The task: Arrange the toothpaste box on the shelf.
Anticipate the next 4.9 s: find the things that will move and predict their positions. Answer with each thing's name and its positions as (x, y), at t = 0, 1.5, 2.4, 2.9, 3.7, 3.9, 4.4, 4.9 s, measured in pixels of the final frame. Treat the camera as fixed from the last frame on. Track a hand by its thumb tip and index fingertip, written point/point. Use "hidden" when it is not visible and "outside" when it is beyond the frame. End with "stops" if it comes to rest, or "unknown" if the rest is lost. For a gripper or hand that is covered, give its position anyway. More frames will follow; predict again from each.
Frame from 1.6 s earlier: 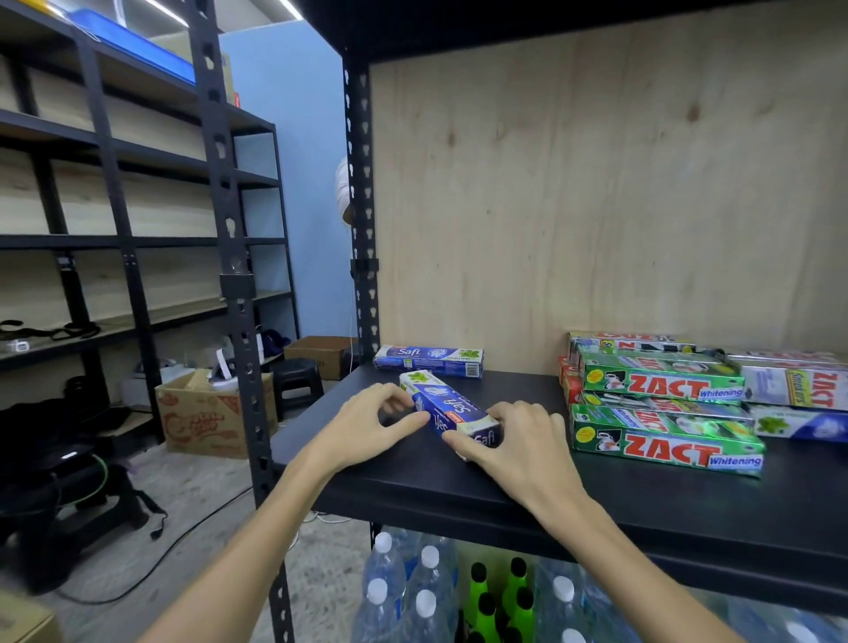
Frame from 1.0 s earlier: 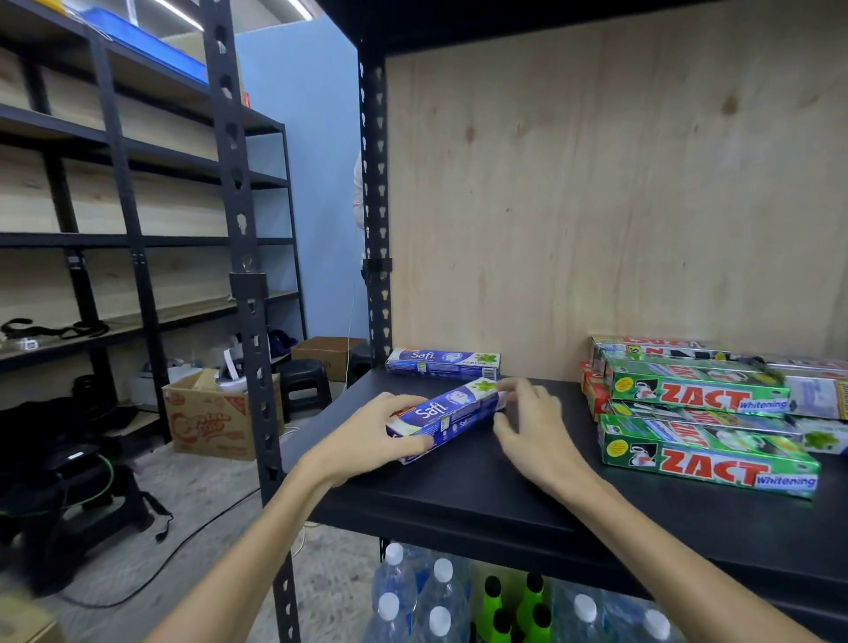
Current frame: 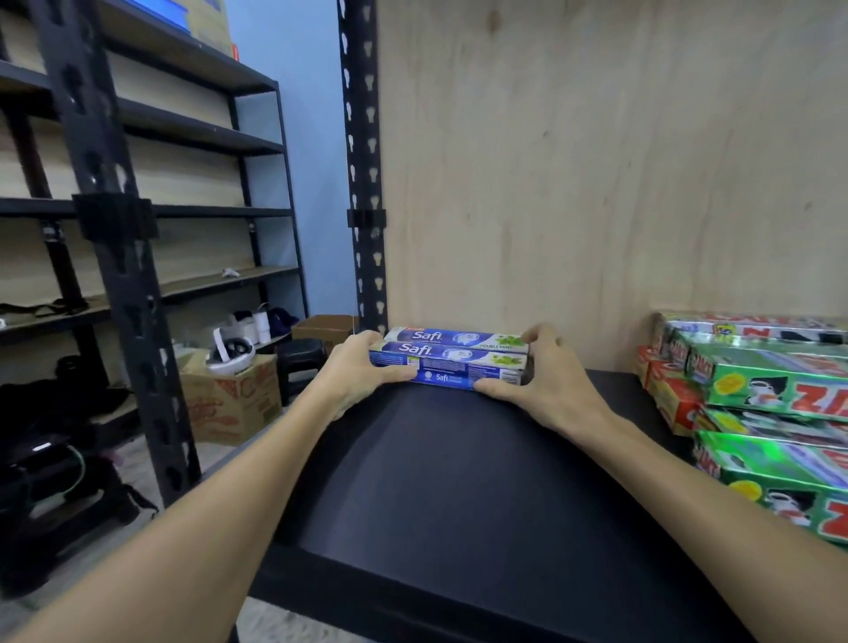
left hand: (415, 369)/(389, 346) (421, 384)/(375, 317) outside outside outside outside outside outside
right hand: (475, 386)/(517, 345) (503, 398)/(538, 351) outside outside outside outside outside outside

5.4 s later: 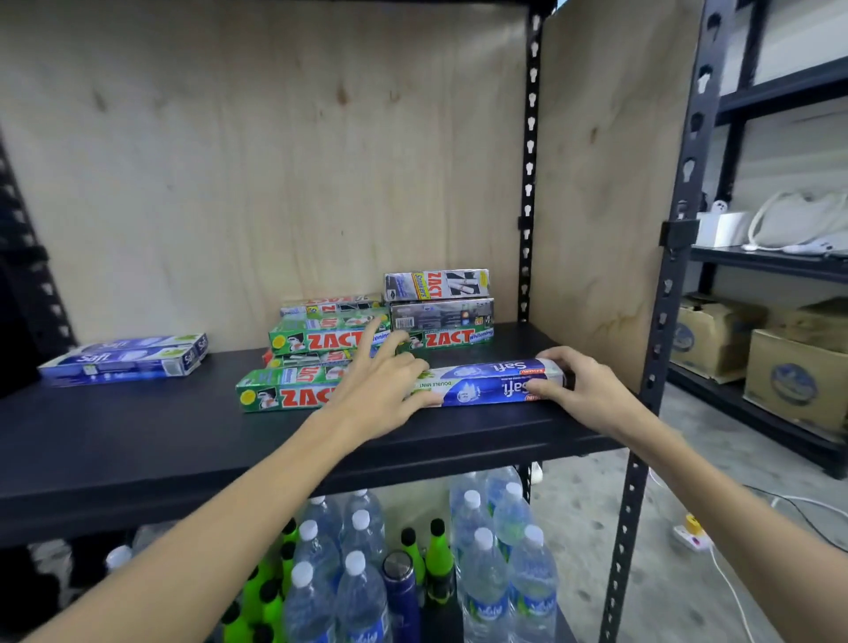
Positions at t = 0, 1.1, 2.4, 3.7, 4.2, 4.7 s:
blue Safi toothpaste box: (485, 384) (479, 390) (264, 419) (162, 375) stops
left hand: (443, 389)/(425, 368) (492, 392)/(482, 403) (147, 452)/(159, 418) (71, 387)/(51, 382) (73, 389)/(56, 376) (70, 392)/(18, 351)
right hand: (527, 382)/(537, 360) (521, 407)/(487, 426) (253, 443)/(299, 404) (109, 394)/(152, 370) (121, 386)/(150, 369) (119, 384)/(160, 360)

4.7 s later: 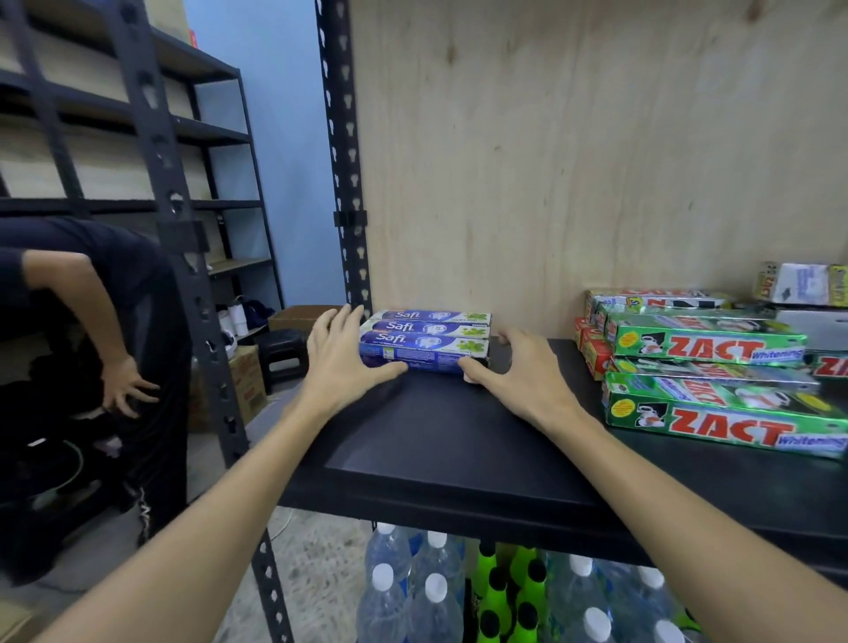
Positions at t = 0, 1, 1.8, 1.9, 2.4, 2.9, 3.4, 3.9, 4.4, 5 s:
silver Zact Smokers toothpaste box: (806, 284) (806, 284) (829, 301) outside outside outside stops
silver Zact Smokers toothpaste box: (811, 326) (811, 326) (811, 326) (811, 326) (811, 326) (829, 333) outside outside stops
left hand: (408, 360)/(359, 310) (801, 354)/(748, 312) (837, 284)/(797, 264) outside/(827, 285) outside (821, 303)/(791, 302) outside/(828, 340) (808, 312)/(771, 287) (804, 316)/(781, 289) outside
right hand: (462, 362)/(483, 340) outside outside outside outside outside outside outside outside outside

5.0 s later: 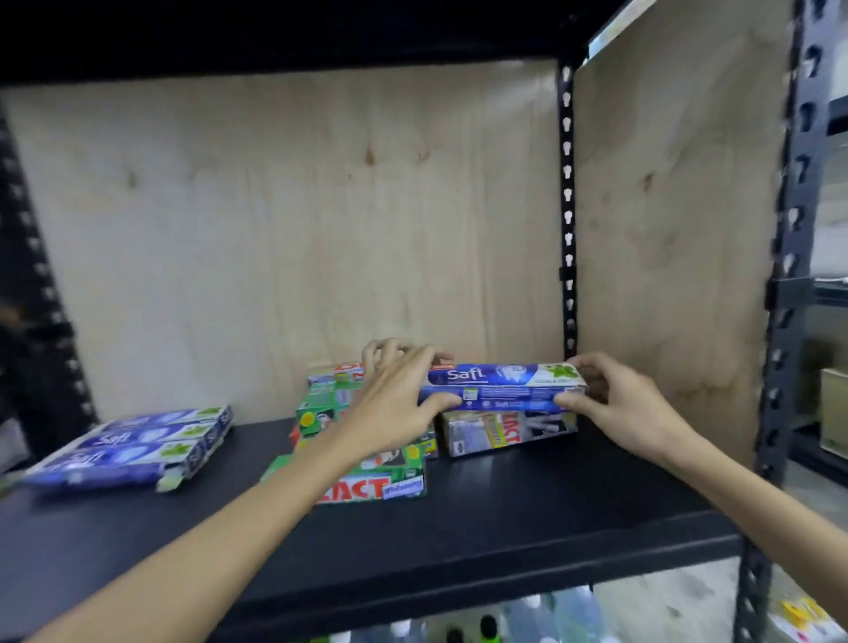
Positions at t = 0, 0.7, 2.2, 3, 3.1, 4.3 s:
blue Safi toothpaste box: (504, 387) (362, 540) (100, 495) (106, 488) stops
left hand: (459, 388)/(451, 353) (293, 571)/(291, 523) (19, 521)/(15, 496) (42, 507)/(18, 476) (42, 507)/(19, 473) (69, 541)/(44, 477)
right hand: (556, 402)/(565, 376) (434, 553)/(457, 503) (107, 515)/(166, 462) (116, 503)/(166, 460) (114, 504)/(162, 461) (147, 536)/(188, 476)

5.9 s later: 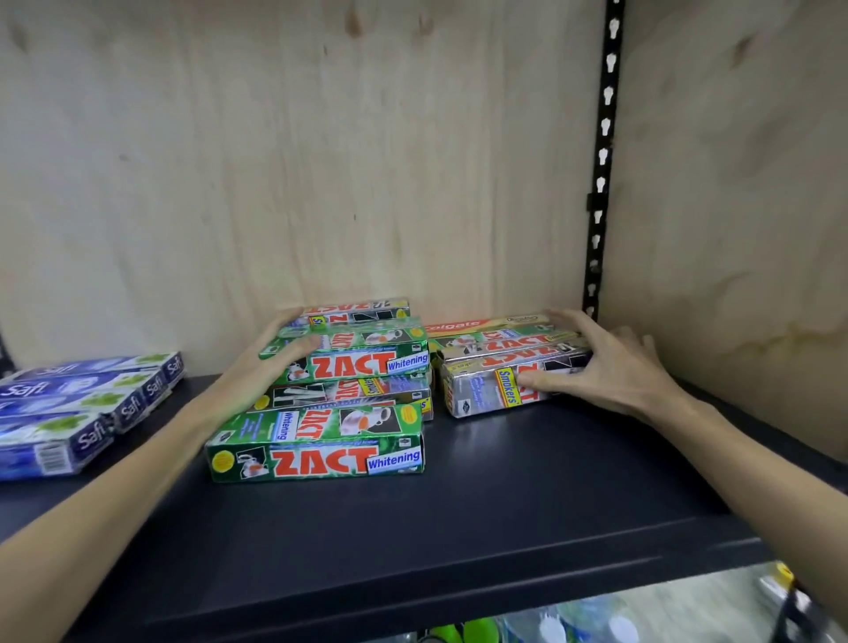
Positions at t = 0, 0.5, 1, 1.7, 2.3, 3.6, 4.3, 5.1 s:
green Zact Whitening toothpaste box: (318, 444) (318, 444) (318, 444) (415, 442) (398, 496) (192, 411) (227, 356) (218, 375)
right hand: (526, 373)/(549, 310) (542, 382)/(568, 312) (515, 376)/(519, 331) (492, 467)/(489, 412) (511, 469)/(488, 490) (273, 409)/(306, 366) (267, 359)/(295, 325) (251, 321)/(281, 304)

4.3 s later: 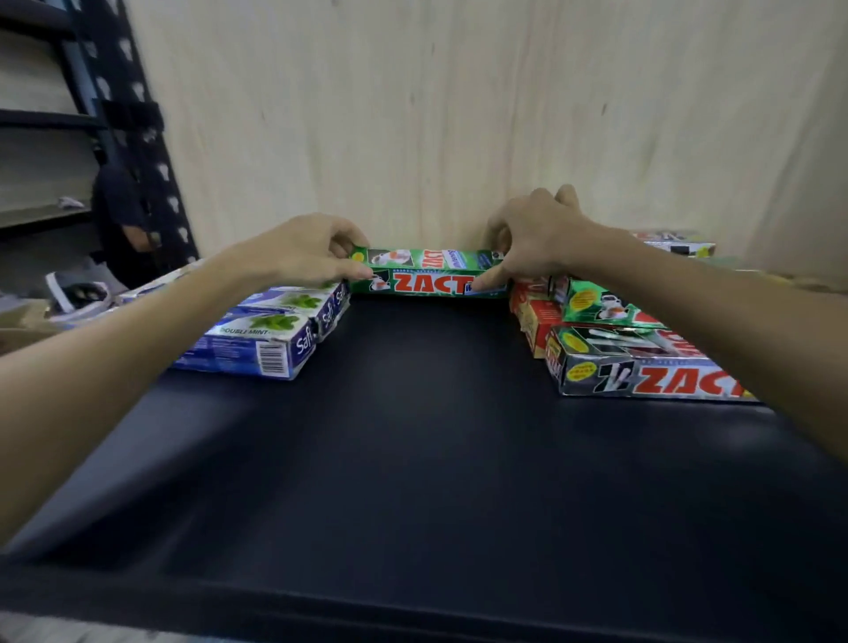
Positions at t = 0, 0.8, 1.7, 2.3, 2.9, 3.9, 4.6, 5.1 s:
green Zact Whitening toothpaste box: (427, 273) (431, 290) stops
green Zact Whitening toothpaste box: (623, 305) (623, 305) (723, 301) (807, 389) outside (523, 534) (429, 350) (429, 305)
left hand: (373, 274)/(368, 248) (381, 281)/(373, 252) (615, 294)/(588, 255) (632, 356)/(610, 277) (602, 522)/(579, 469) (382, 496)/(404, 417) (369, 342)/(367, 301) (377, 314)/(369, 280)
right hand: (465, 284)/(489, 247) (469, 233)/(493, 218) (761, 306)/(780, 259) (837, 402)/outside outside (643, 506)/(636, 412) (494, 344)/(496, 258) (476, 309)/(489, 275)

